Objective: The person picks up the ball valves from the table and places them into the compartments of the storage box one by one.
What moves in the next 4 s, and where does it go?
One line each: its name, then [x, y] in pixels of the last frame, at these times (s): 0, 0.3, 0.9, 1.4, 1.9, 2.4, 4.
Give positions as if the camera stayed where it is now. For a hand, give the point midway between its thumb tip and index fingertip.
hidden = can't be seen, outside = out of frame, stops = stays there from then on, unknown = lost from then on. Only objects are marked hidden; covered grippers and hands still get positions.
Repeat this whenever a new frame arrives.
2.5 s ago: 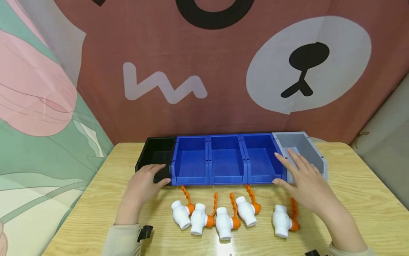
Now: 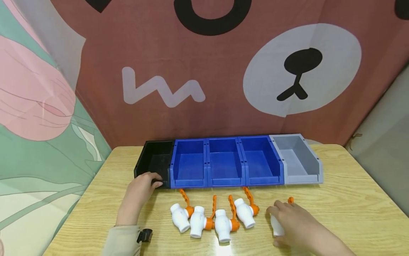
white ball valve with orange handle: [280, 222] [280, 221] [282, 218] [287, 213] [291, 201] [296, 185] [297, 160]
right hand: [273, 230] [274, 229] [280, 226] [286, 221] [291, 208] [296, 193] [295, 164]

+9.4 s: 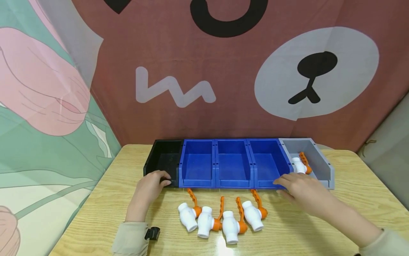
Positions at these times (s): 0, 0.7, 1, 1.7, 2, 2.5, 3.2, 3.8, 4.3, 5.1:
white ball valve with orange handle: [254, 215] [254, 215] [254, 215] [254, 215] [254, 215] [253, 215] [255, 217] [258, 221] [263, 218] [267, 204]
right hand: [278, 190] [266, 201] [263, 204] [254, 217] [249, 218] [247, 219] [250, 222] [254, 225] [259, 223] [264, 210]

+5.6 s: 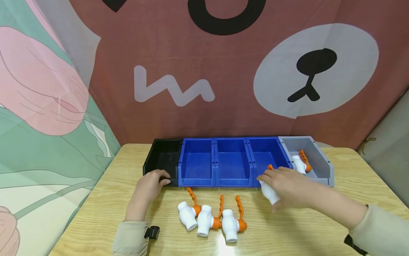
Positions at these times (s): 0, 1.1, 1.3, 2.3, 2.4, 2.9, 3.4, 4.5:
white ball valve with orange handle: [270, 190] [269, 168] [268, 166] [263, 161] [262, 163] stops
right hand: [267, 196] [267, 173] [265, 171] [260, 164] [259, 164] [260, 165] [259, 165] [268, 169]

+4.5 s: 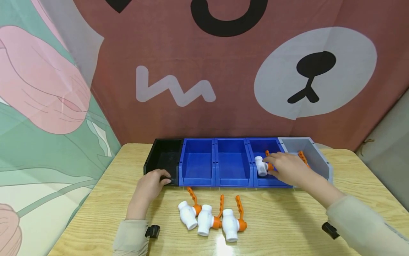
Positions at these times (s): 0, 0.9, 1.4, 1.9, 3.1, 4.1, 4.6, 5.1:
left hand: [171, 180] [171, 180] [171, 180] [171, 180] [172, 178] [177, 175] [200, 188] [224, 205]
right hand: [268, 169] [280, 175] [298, 176] [306, 179] stops

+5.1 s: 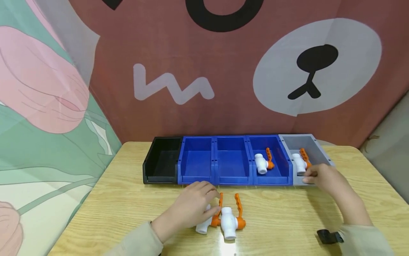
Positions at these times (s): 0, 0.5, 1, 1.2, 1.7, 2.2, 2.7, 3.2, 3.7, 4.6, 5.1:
white ball valve with orange handle: [230, 223] [230, 223] [231, 223] [231, 223] [232, 224] [232, 225] [231, 215] [232, 197] [233, 185] [236, 165] [234, 161]
left hand: [222, 204] [237, 214] [241, 227] [240, 228] [239, 229] [237, 230] [236, 219] [239, 202] [239, 190] [241, 169] [241, 165]

